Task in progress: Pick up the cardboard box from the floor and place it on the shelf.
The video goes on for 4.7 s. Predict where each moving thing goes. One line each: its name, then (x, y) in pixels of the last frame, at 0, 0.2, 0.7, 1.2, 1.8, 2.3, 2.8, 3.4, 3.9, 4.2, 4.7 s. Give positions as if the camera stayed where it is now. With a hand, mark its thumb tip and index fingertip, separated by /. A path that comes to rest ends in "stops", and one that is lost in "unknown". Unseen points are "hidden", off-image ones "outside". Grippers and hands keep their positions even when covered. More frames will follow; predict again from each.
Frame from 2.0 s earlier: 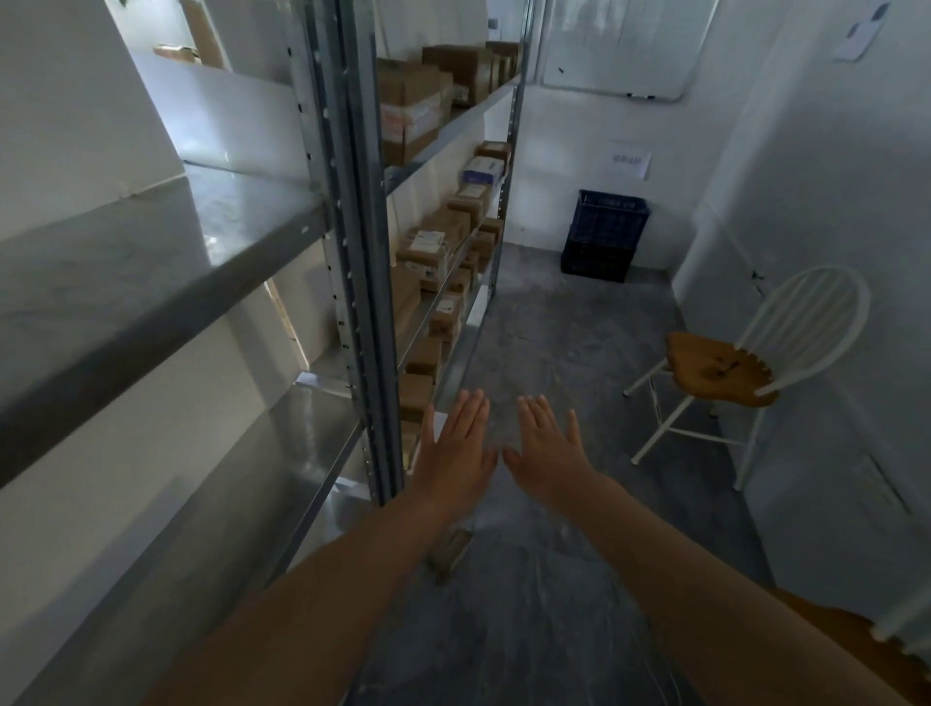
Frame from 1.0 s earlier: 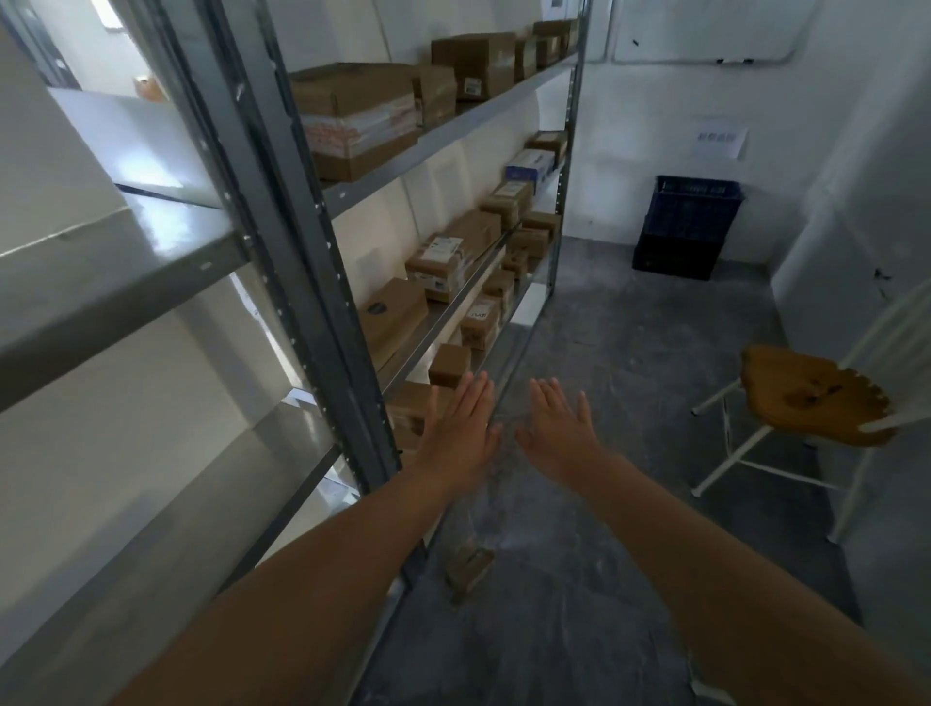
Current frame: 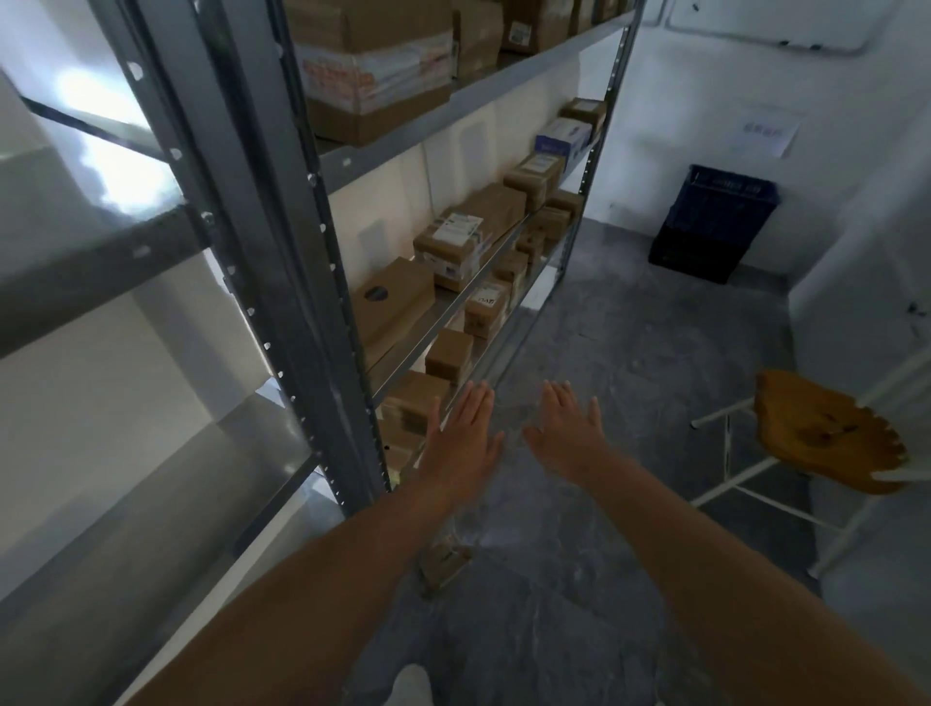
small cardboard box with label marked 7786: (445, 565) (445, 565) (445, 565) (445, 565) (445, 565) (445, 565) (440, 566) (479, 523) (481, 391) (497, 380) (484, 450)
left hand: (501, 424)/(486, 384) (474, 404)/(463, 366) (469, 399)/(461, 365) (496, 387)/(480, 368) (462, 450)/(460, 459) (434, 544)/(431, 553) (429, 575)/(427, 581) (458, 508)/(460, 511) (455, 382)/(463, 390) (494, 385)/(490, 393) (506, 503)/(465, 474)
right hand: (526, 422)/(548, 379) (496, 402)/(516, 362) (479, 391)/(499, 356) (502, 384)/(513, 359) (512, 441)/(517, 431) (490, 524)/(498, 516) (452, 549)/(454, 549) (495, 490)/(494, 506) (516, 363)/(516, 372) (543, 360)/(531, 353) (549, 423)/(525, 395)

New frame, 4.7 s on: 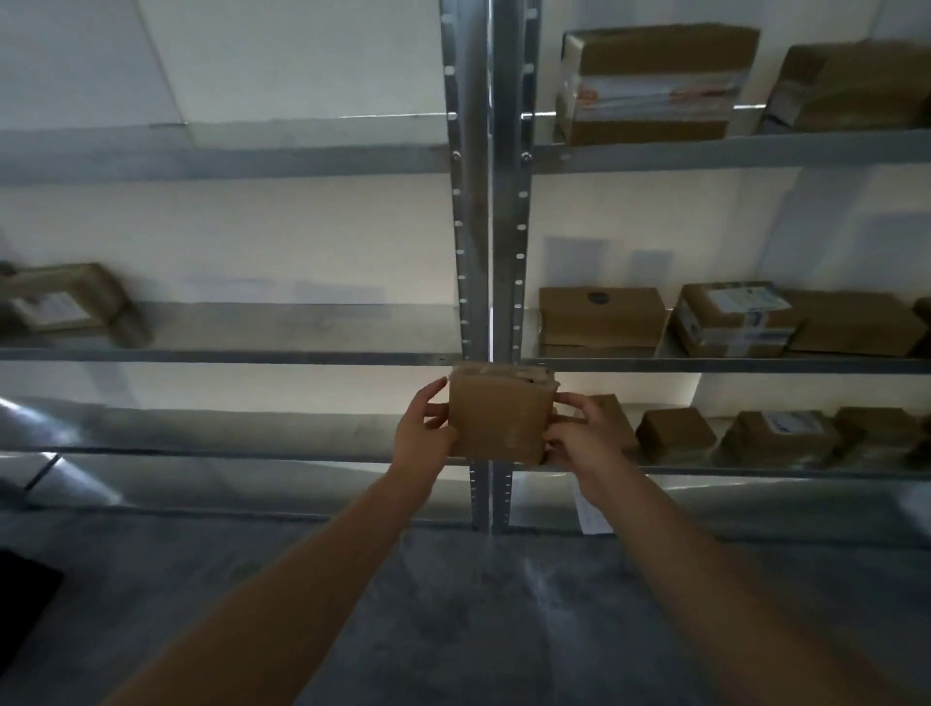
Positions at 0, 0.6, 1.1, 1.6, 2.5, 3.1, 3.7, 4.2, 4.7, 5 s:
small cardboard box with label marked 7786: (500, 413) (379, 419) (233, 413) (46, 483) outside outside outside outside outside outside
left hand: (453, 429)/(449, 384) (321, 407)/(333, 411) (170, 442)/(169, 433) outside outside outside outside outside outside outside
right hand: (544, 433)/(549, 396) (422, 403)/(432, 415) (289, 431)/(304, 400) (134, 475)/(128, 440) outside outside outside outside outside outside

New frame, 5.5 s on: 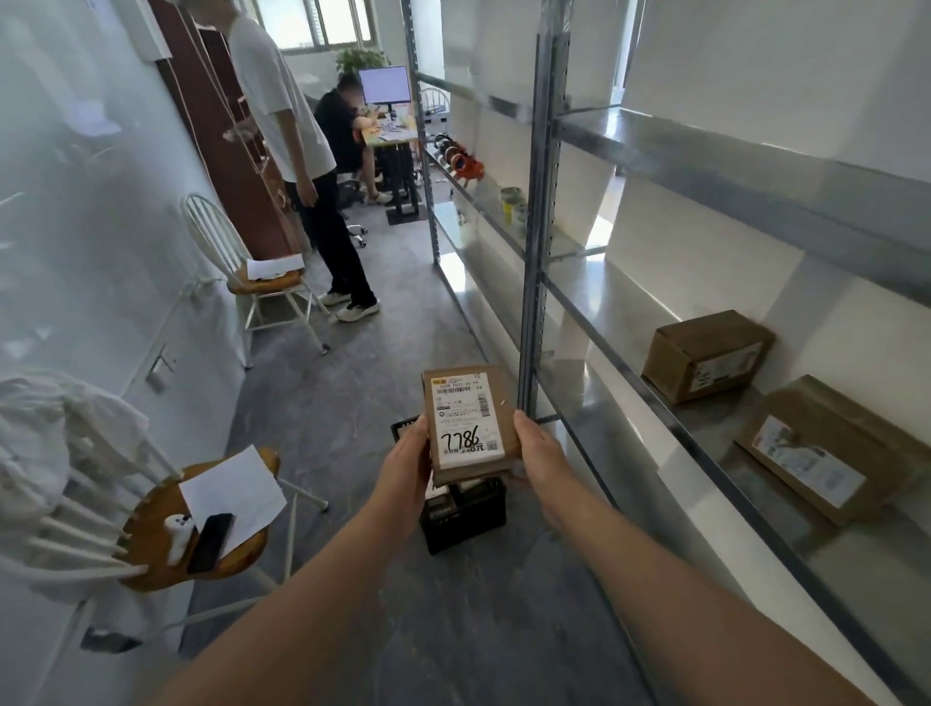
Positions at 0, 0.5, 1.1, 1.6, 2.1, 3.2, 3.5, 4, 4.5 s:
small cardboard box with label marked 7786: (470, 422) (457, 393) (374, 367) (365, 354) (400, 325) (397, 292) (388, 293) (401, 303) (440, 330)
left hand: (430, 421)/(451, 421) (425, 391)/(447, 394) (345, 368)/(367, 371) (338, 359)/(355, 360) (377, 331)/(388, 332) (379, 295)/(387, 297) (368, 296)/(379, 300) (381, 308)/(389, 309) (421, 333)/(424, 332)
right hand: (516, 415)/(491, 427) (497, 386)/(478, 393) (404, 357)/(391, 363) (392, 342)/(378, 347) (426, 317)/(412, 319) (417, 282)/(414, 284) (406, 286)/(407, 286) (417, 293)/(417, 294) (458, 325)/(456, 324)

